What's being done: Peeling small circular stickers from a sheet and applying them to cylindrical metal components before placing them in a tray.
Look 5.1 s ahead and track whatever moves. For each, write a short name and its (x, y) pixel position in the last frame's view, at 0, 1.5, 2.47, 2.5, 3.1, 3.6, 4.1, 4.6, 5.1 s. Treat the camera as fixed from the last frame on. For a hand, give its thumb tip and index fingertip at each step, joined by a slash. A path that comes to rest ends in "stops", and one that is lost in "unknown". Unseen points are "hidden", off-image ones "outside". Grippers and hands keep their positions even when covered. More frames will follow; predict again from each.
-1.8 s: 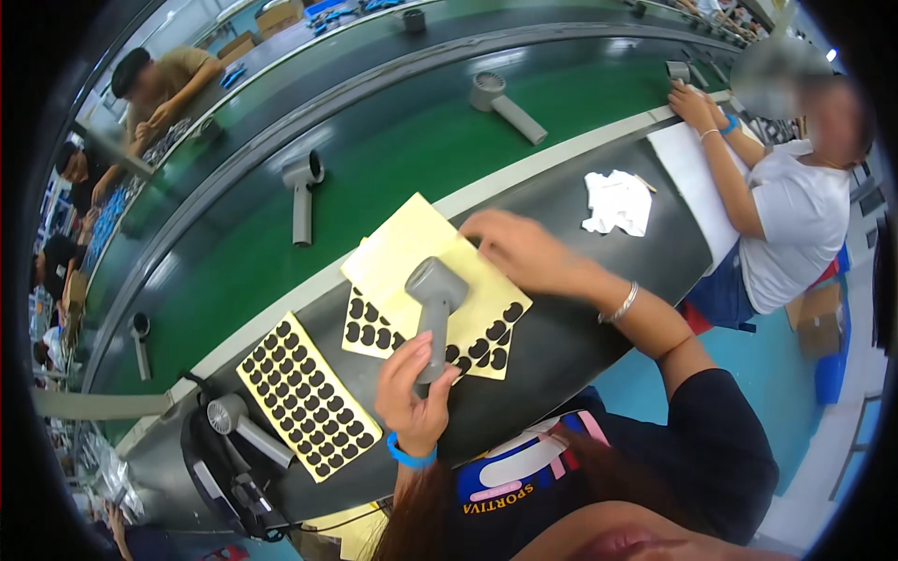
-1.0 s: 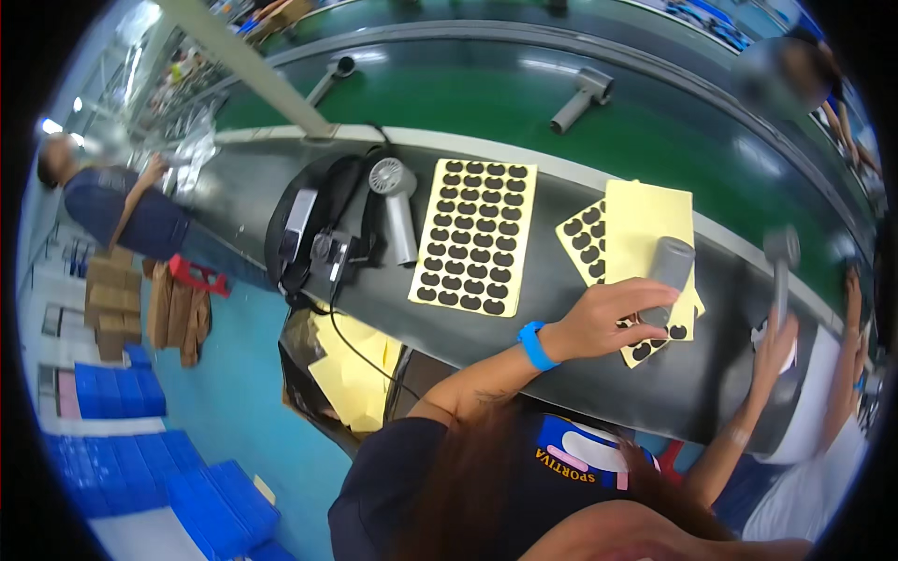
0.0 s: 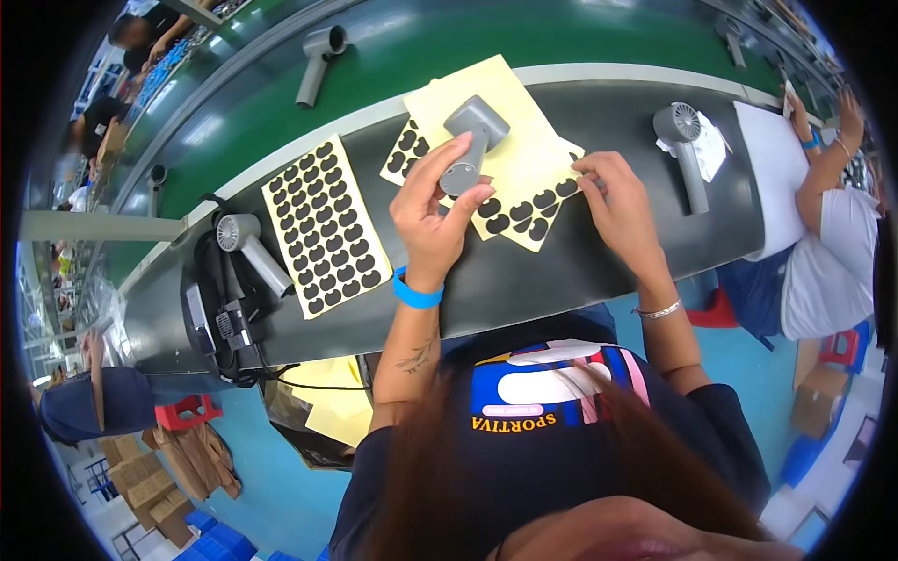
gray handheld fan: (473, 140) (528, 163) (552, 166) (553, 165) (550, 163) (548, 162) (552, 163) (546, 160) (532, 151)
black oval sticker: (567, 187) (629, 196) (588, 213) (588, 212) (583, 211) (581, 210) (583, 212) (570, 207) (490, 187)
left hand: (493, 187)/(465, 140) (535, 220)/(535, 173) (566, 230)/(570, 178) (566, 230)/(571, 177) (563, 226)/(577, 180) (562, 225)/(575, 179) (563, 226)/(577, 186) (553, 220)/(566, 180) (497, 201)/(494, 161)
right hand: (583, 182)/(581, 166) (639, 203)/(648, 186) (614, 211)/(635, 168) (614, 210)/(634, 168) (611, 206)/(628, 168) (610, 208)/(625, 171) (611, 212)/(627, 172) (626, 204)/(637, 165) (735, 468)/(796, 507)

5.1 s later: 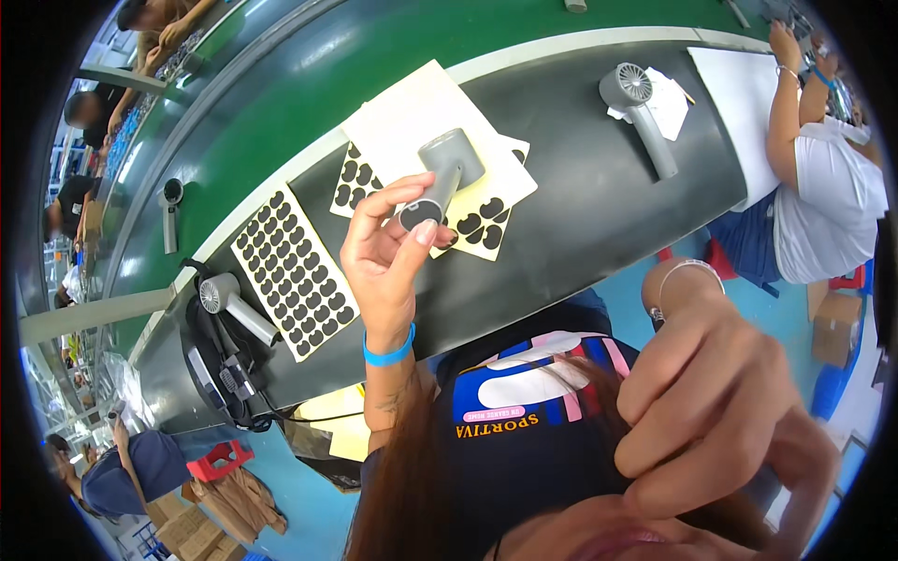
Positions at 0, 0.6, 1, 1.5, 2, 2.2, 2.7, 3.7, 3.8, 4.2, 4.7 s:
gray handheld fan: (443, 174) (422, 178) (409, 177) (401, 86) (396, 2) (375, 21) stops
gray handheld fan: (575, 4) (575, 4) (575, 4) (575, 4) (575, 4) (575, 4) outside (383, 195) (382, 195) (398, 198) (417, 204)
black oval sticker: (420, 215) (395, 212) (379, 195) hidden hidden hidden hidden hidden hidden hidden hidden
black oval sticker: (491, 209) (491, 209) (491, 209) (491, 209) (491, 209) (491, 209) (491, 209) (491, 209) (491, 209) (520, 211) (455, 239)
left hand: (431, 226)/(418, 186) (397, 225)/(396, 181) (397, 214)/(381, 161) (414, 87)/(408, 42) (384, 52)/(404, 46) (384, 71)/(394, 69) outside (423, 187)/(392, 152) (421, 189)/(391, 153) (446, 222)/(419, 178) (470, 253)/(454, 198)
right hand: (688, 505)/outside (620, 484)/outside (585, 496)/(564, 534) (554, 150)/(551, 142) (516, 148)/(520, 146) (515, 148)/(516, 145) (514, 149)/(507, 134) (509, 202)/(511, 193) (509, 201)/(511, 193) (546, 195)/(552, 169) (491, 214)/(506, 165)

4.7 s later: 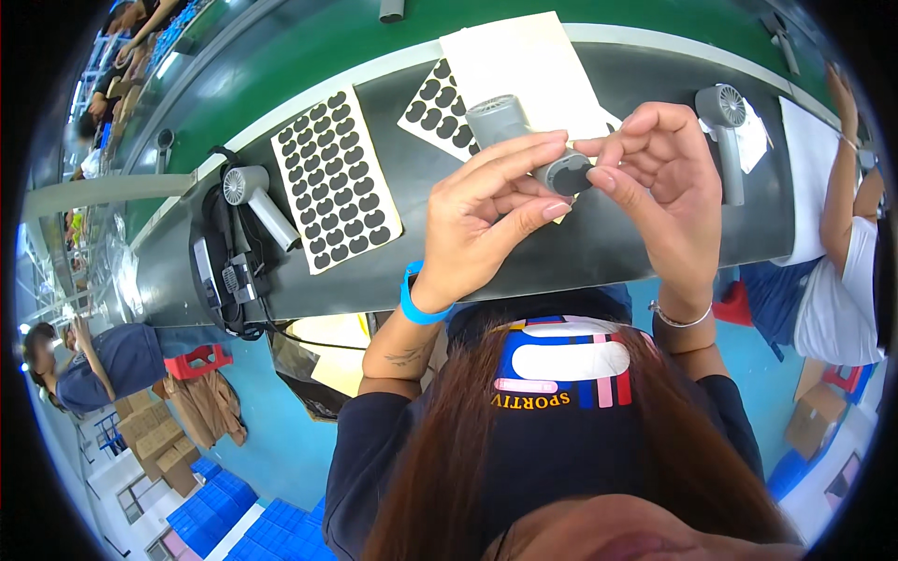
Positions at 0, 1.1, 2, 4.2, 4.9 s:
gray handheld fan: (514, 136) (518, 134) (510, 136) outside outside
gray handheld fan: (782, 39) (782, 39) (782, 39) outside outside
mostly empty yellow sticker sheet: (522, 90) (522, 90) (522, 90) (532, 95) (496, 98)
left hand: (553, 205)/(555, 143) (554, 199)/(561, 149) (542, 199)/(553, 158) (529, 205)/(508, 132) (523, 179)/(521, 134)
right hand: (594, 171)/(623, 129) (590, 176)/(621, 132) (606, 168)/(620, 117) (683, 4)/outside (675, 38)/outside

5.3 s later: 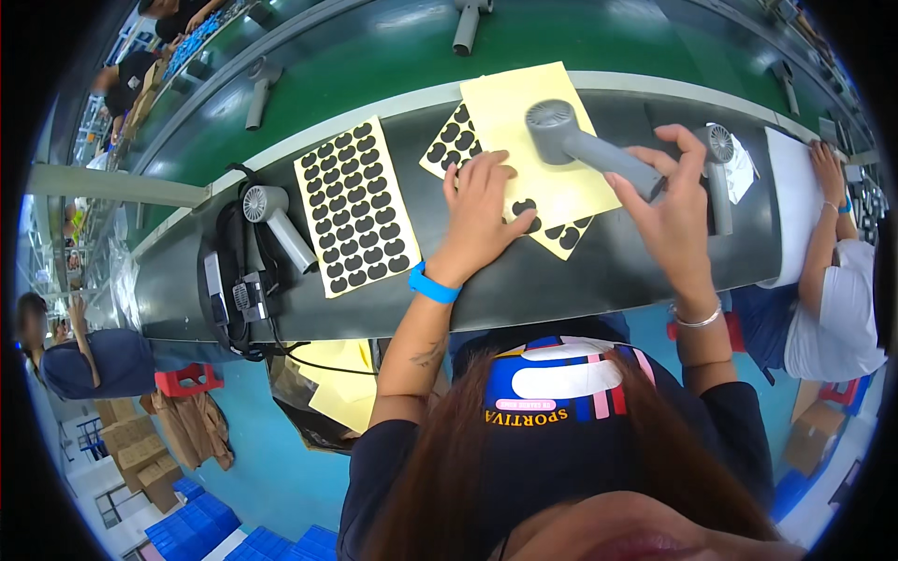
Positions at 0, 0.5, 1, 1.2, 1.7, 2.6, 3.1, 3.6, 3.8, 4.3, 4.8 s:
gray handheld fan: (581, 146) (548, 154) (544, 157) (549, 159) (543, 159) (557, 162) (558, 162) (561, 162) (562, 164) (563, 166) (536, 154)
black oval sticker: (674, 75) (620, 149) (600, 185) (598, 191) (586, 204) (586, 207) (584, 209) (583, 209) (583, 210) (587, 215) (548, 191)
left hand: (529, 215)/(521, 176) (543, 198)/(564, 163) (541, 207)/(564, 165) (555, 211)/(559, 165) (561, 215)/(553, 165) (572, 226)/(578, 171) (570, 225)/(576, 172) (571, 224)/(577, 178) (570, 224)/(577, 179) (573, 229)/(580, 184) (541, 207)/(540, 162)
right hand: (610, 181)/(654, 128) (604, 202)/(637, 152) (601, 212)/(615, 187) (614, 206)/(624, 182) (608, 205)/(610, 193) (609, 205)/(635, 163) (607, 205)/(637, 165) (606, 209)/(635, 173) (608, 209)/(633, 172) (614, 214)/(642, 170) (563, 196)/(534, 152)

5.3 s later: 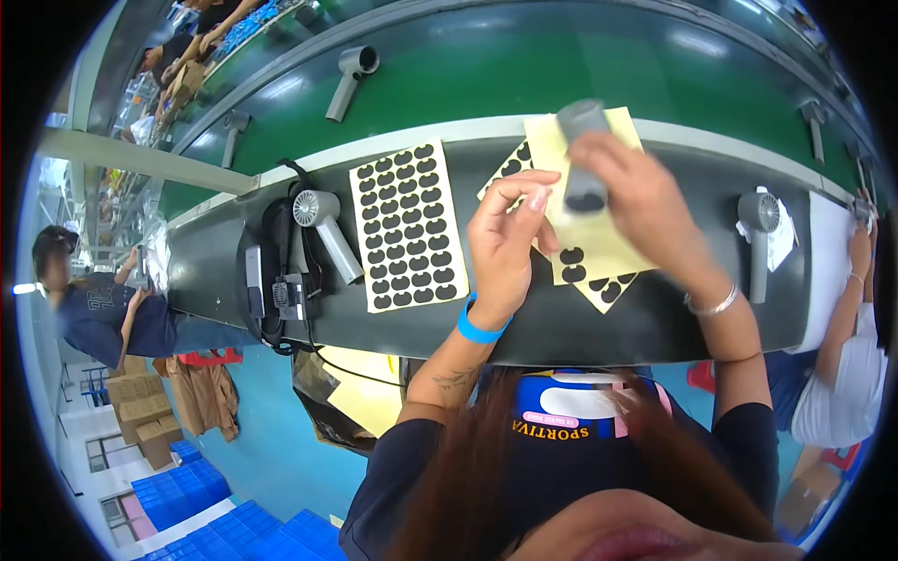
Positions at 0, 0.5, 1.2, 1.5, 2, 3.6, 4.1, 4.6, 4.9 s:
gray handheld fan: (585, 149) (654, 76) (477, 53) stops
mostly empty yellow sticker sheet: (595, 196) (563, 173) (578, 165) (577, 165) (581, 175) (592, 192) stops
black oval sticker: (571, 255) (571, 255) (571, 255) (548, 254) (606, 217) hidden hidden hidden (769, 47)
left hand: (547, 206)/(544, 192) (585, 263)/(580, 223) (573, 261)/(565, 208) (579, 260)/(564, 202) (584, 258)/(563, 215) (579, 242)/(572, 223) (579, 242)/(574, 225) (570, 245)/(566, 225) (567, 246)/(565, 227)
right hand: (619, 183)/(586, 155) (668, 85)/(652, 64) (587, 242)/(583, 223) (582, 228)/(586, 218) (635, 196)/(637, 195) unknown

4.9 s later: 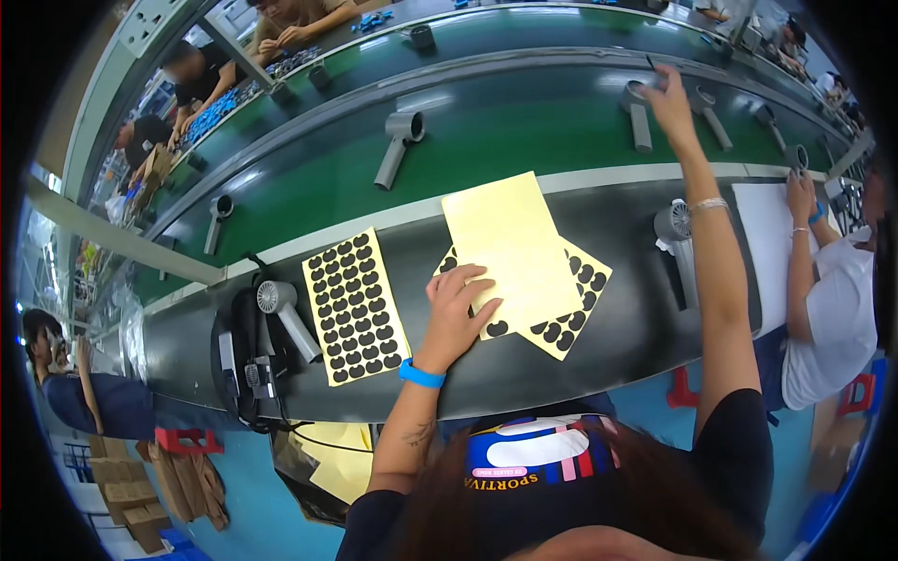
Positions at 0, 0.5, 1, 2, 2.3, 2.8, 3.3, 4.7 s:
gray handheld fan: (637, 112) (604, 106) (504, 270) (514, 282) (517, 281) (517, 282) (517, 283) (507, 285)
black oval sticker: (651, 63) (620, 106) (553, 195) (548, 325) (546, 327) (547, 325) (546, 327) hidden
left hand: (497, 303)/(492, 287) (500, 302)/(493, 283) (493, 308)/(480, 265) (530, 337)/(530, 291) (538, 346)/(539, 296) (538, 343)/(541, 297) (535, 342)/(539, 301) (512, 331)/(509, 307)
right hand: (638, 85)/(657, 66) (638, 106)/(661, 65) (514, 288)/(562, 210) (568, 314)/(564, 307) (565, 321)/(583, 279) (568, 319)/(586, 280) (566, 323)/(584, 284) (526, 321)/(500, 282)

